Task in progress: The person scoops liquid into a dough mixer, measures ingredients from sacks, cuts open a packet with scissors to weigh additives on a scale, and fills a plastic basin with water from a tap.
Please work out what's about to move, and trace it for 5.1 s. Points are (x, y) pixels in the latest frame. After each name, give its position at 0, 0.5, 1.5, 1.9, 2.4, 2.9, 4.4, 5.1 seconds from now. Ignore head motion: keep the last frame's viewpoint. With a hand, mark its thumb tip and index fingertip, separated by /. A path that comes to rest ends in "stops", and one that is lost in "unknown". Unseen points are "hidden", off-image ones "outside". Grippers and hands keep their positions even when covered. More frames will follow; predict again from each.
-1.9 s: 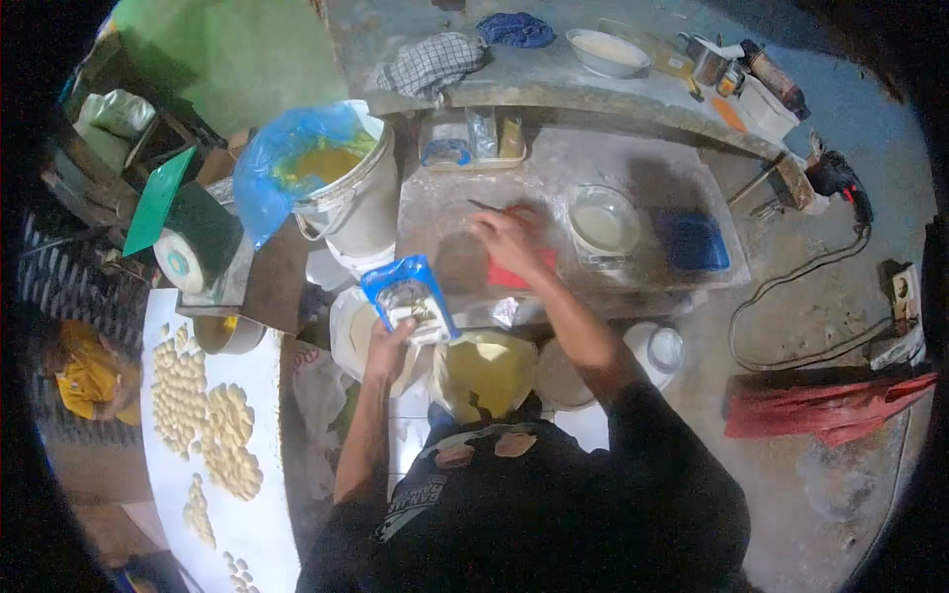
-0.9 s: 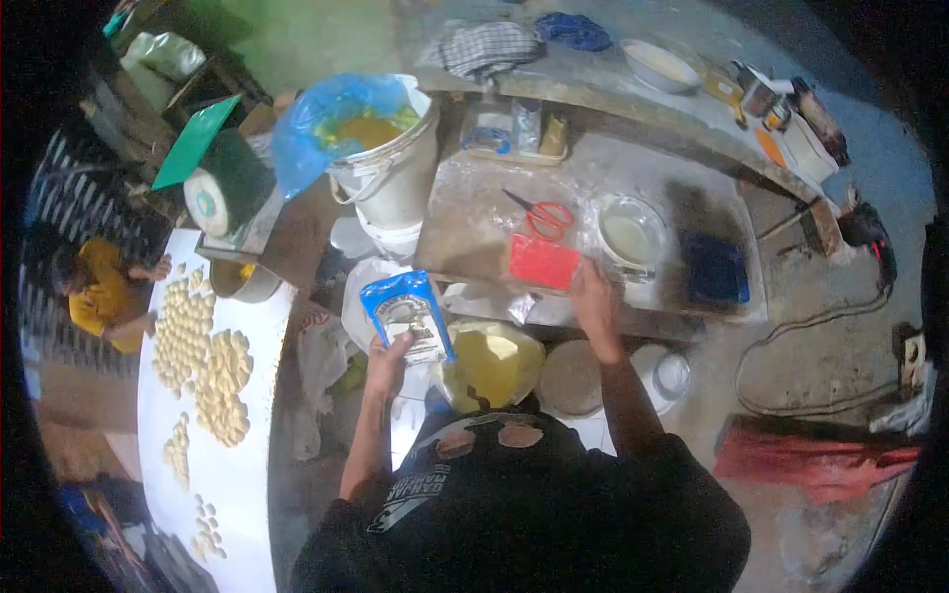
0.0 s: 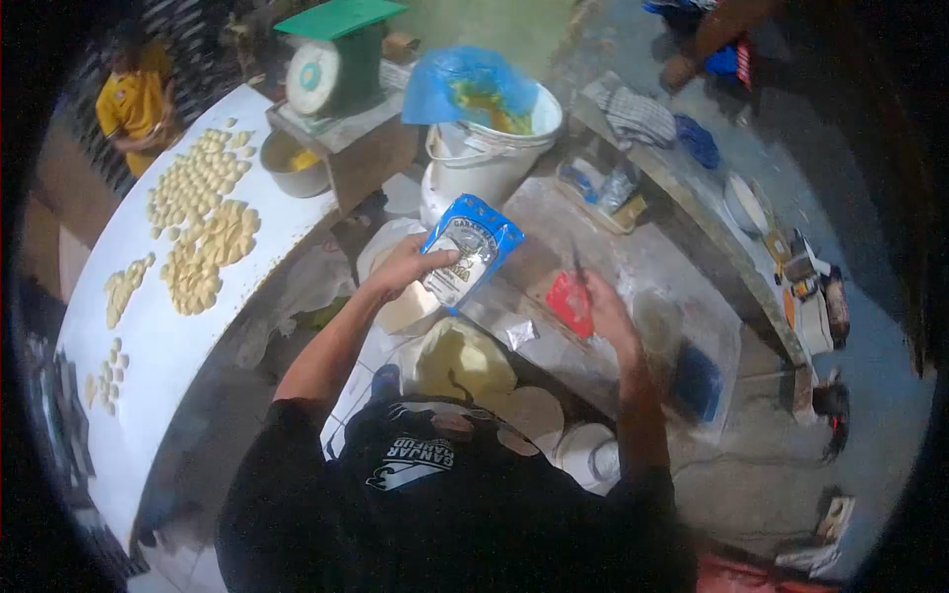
blue and white printed powder packet: (469, 252) (528, 280) (530, 288) (542, 267) (532, 267) (428, 275) (556, 334) (467, 326)
red-handled scissors: (580, 286) (585, 326) (578, 314) (587, 292) (569, 260) stops
crumpled blue and clear packet: (583, 179) (583, 179) (583, 179) (583, 179) (583, 179) (581, 182) (616, 326) (677, 313)
left hand: (461, 255)/(465, 249) (514, 284)/(518, 275) (525, 291)/(532, 283) (542, 271)/(547, 266) (525, 266)/(531, 258) (426, 274)/(428, 268) (553, 340)/(563, 314) (460, 329)/(465, 313)
right hand: (569, 298)/(573, 277) (573, 332)/(577, 313) (559, 312)/(565, 297) (571, 280)/(573, 277) (567, 255)/(573, 256) (587, 209)/(589, 196) (653, 358)/(646, 349) (693, 317)/(704, 303)

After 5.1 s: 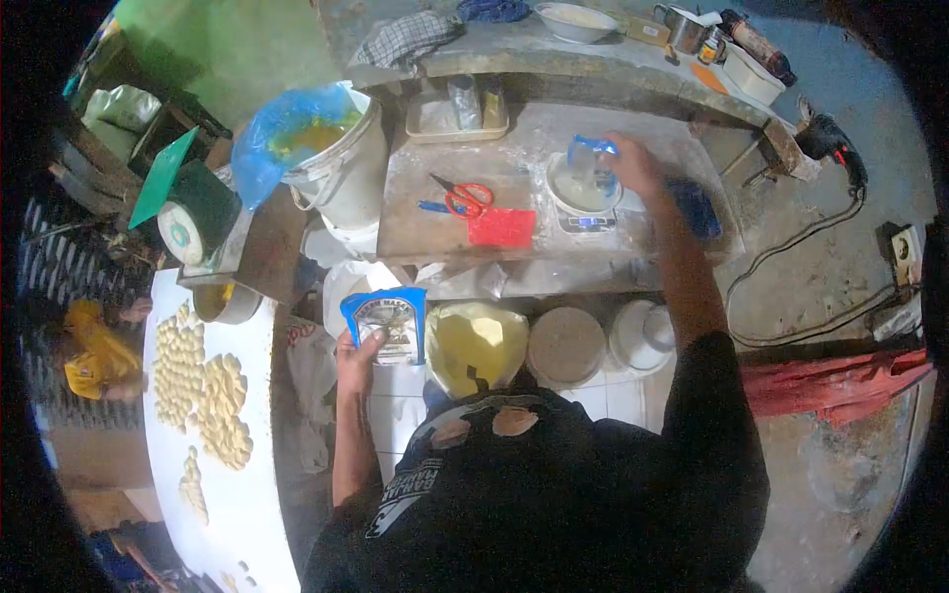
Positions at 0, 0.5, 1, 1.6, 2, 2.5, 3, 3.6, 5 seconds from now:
blue and white printed powder packet: (387, 326) (386, 318) (374, 318) (444, 236) (618, 180) (634, 177) (634, 173) (646, 167) (647, 167)
crumpled blue and clear packet: (592, 163) (587, 148) (515, 128) (473, 167) stops
left hand: (382, 334)/(380, 317) (380, 327)/(380, 311) (370, 325)/(369, 310) (428, 247)/(437, 244) (519, 262)/(507, 236) (424, 344)/(414, 332) (415, 363)/(404, 354) (415, 358)/(403, 349) (411, 366)/(400, 357)
right hand: (604, 155)/(605, 135) (605, 150)/(606, 133) (535, 124)/(545, 122) (469, 259)/(450, 259) (629, 191)/(625, 186) (642, 174)/(649, 168) (645, 167)/(651, 166) (660, 157)/(662, 158) (668, 161)/(661, 165)

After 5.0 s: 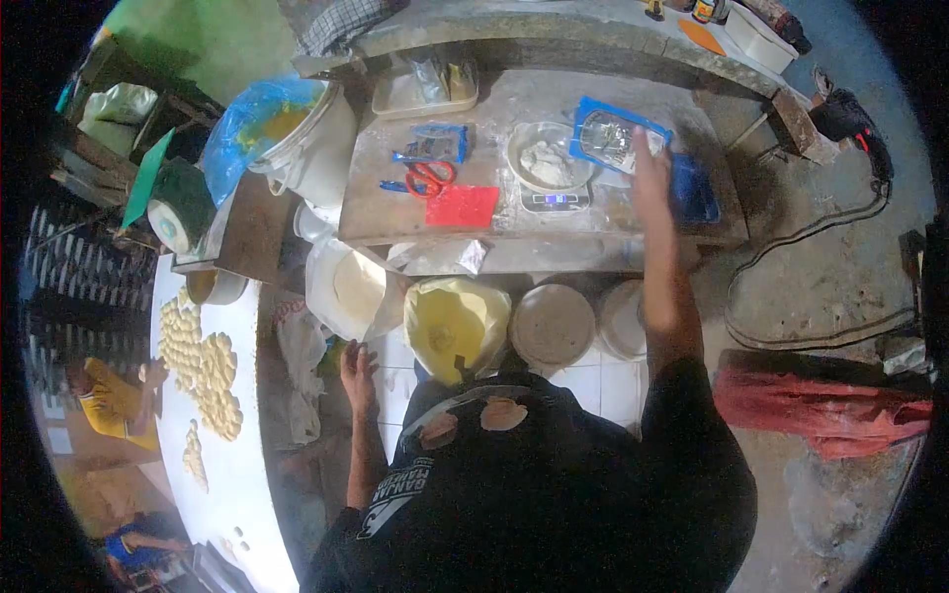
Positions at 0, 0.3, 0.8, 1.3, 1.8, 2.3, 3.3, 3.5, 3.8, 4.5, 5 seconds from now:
blue and white printed powder packet: (617, 138) (589, 153) (422, 265) (388, 256) (401, 257) (416, 273) (390, 283) (364, 283) (365, 270) (399, 279) (413, 292)
left hand: (363, 350)/(356, 340) (385, 328)/(373, 304) (454, 315)/(434, 276) (415, 285)/(407, 263) (430, 280)/(387, 233) (432, 296)/(395, 245) (400, 316)/(380, 273) (378, 318)/(363, 279) (382, 299)/(359, 255) (420, 308)/(399, 259) (423, 318)/(403, 268)
right hand: (639, 131)/(636, 136) (611, 167)/(583, 165) (457, 262)/(428, 289) (417, 278)/(427, 308) (420, 249)/(418, 247) (426, 270)/(430, 269) (409, 277)/(399, 258) (369, 255)/(368, 247) (375, 265)/(376, 264) (413, 288)/(409, 280) (439, 285)/(436, 278)

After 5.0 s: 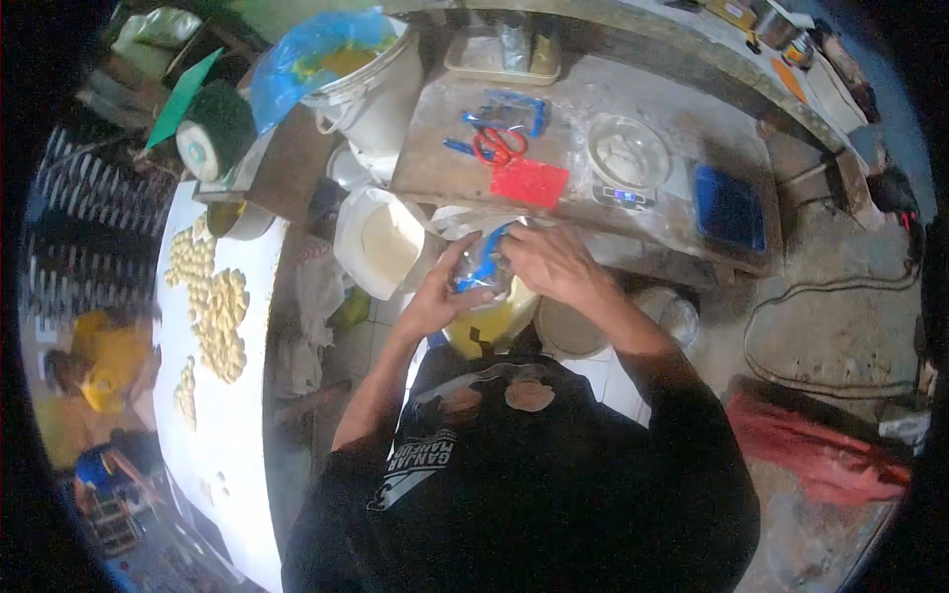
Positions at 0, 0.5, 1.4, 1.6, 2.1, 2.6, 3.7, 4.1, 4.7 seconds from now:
blue and white printed powder packet: (485, 264) (480, 262) (476, 279) (479, 280) (490, 264) (494, 243) (442, 107) (455, 52) (463, 53)
crumpled blue and clear packet: (510, 111) (510, 111) (510, 111) (510, 111) (510, 111) (510, 111) (510, 111) (510, 111) (536, 124)
thin blue plastic strip: (458, 147) (458, 147) (458, 147) (458, 147) (458, 147) (458, 147) (458, 147) (458, 147) (483, 202)
left hand: (491, 293)/(477, 236) (487, 296)/(473, 234) (478, 308)/(475, 250) (484, 310)/(478, 253) (498, 296)/(485, 230) (491, 276)/(482, 221) (374, 195)/(380, 177) (343, 242)/(346, 226) (457, 150)/(454, 131)
right hand: (515, 261)/(512, 254) (503, 259)/(496, 255) (495, 283)/(491, 281) (504, 282)/(506, 279) (509, 272)/(512, 268) (612, 145)/(611, 146) (447, 78)/(447, 83) (464, 48)/(462, 39) (516, 124)/(524, 125)

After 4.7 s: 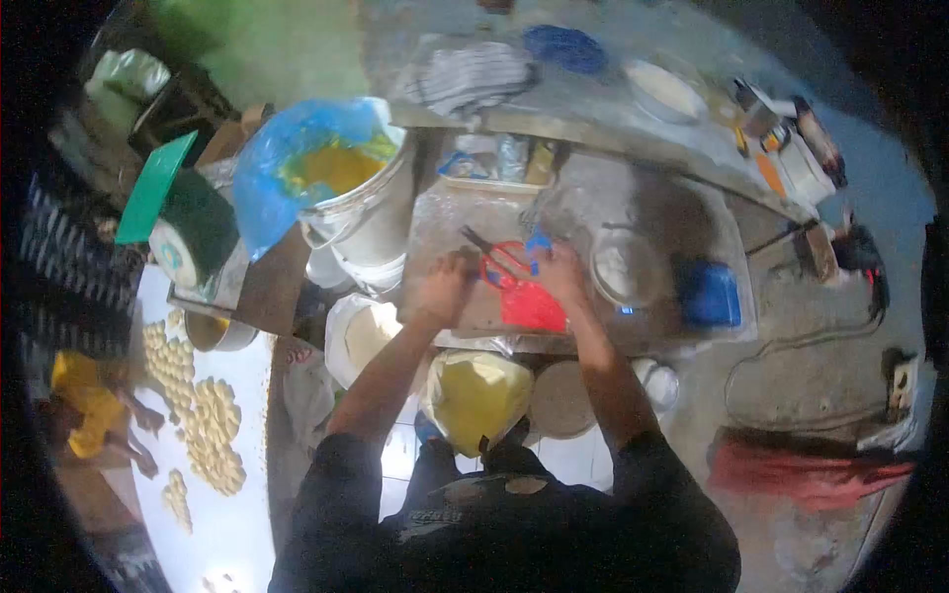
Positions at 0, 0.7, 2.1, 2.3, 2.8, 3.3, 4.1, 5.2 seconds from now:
crumpled blue and clear packet: (538, 245) (580, 430) outside outside outside hidden hidden hidden
thin blue plastic strip: (500, 336) (552, 427) outside hidden hidden hidden hidden hidden
left hand: (466, 279)/(461, 258) (569, 446)/(571, 443) outside outside outside outside outside outside
right hand: (530, 257)/(536, 256) (578, 471)/(589, 445) outside outside outside outside outside outside

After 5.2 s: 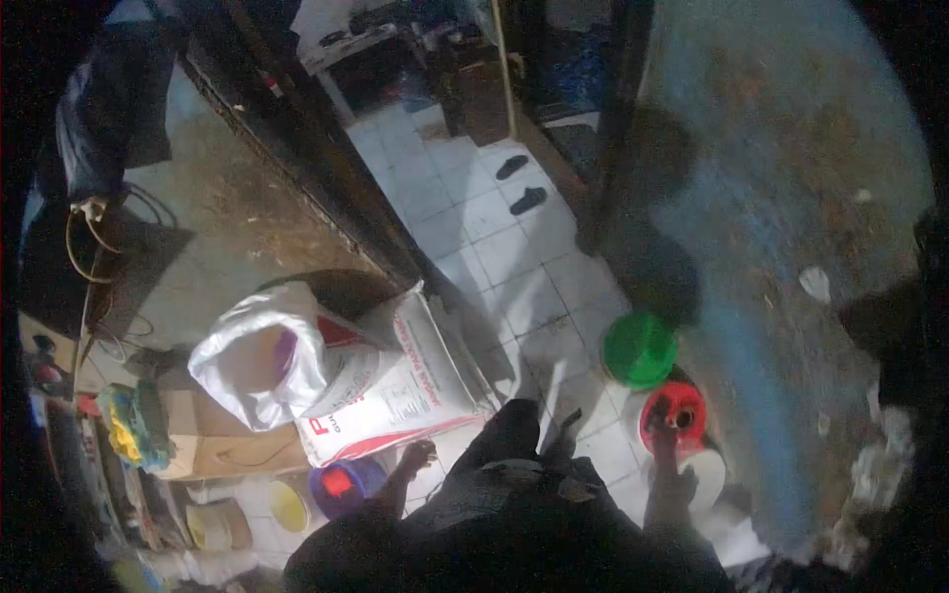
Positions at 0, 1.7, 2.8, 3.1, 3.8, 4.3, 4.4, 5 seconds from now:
left hand: (431, 446)/(435, 443) (406, 180)/(410, 188) (286, 132)/(288, 136) (253, 95)/(251, 99) (250, 61)/(247, 59) (259, 61)/(261, 59) stops
right hand: (656, 424)/(661, 425) (475, 137)/(475, 140) (345, 83)/(347, 86) (322, 74)/(322, 77) (280, 65)/(281, 68) stops

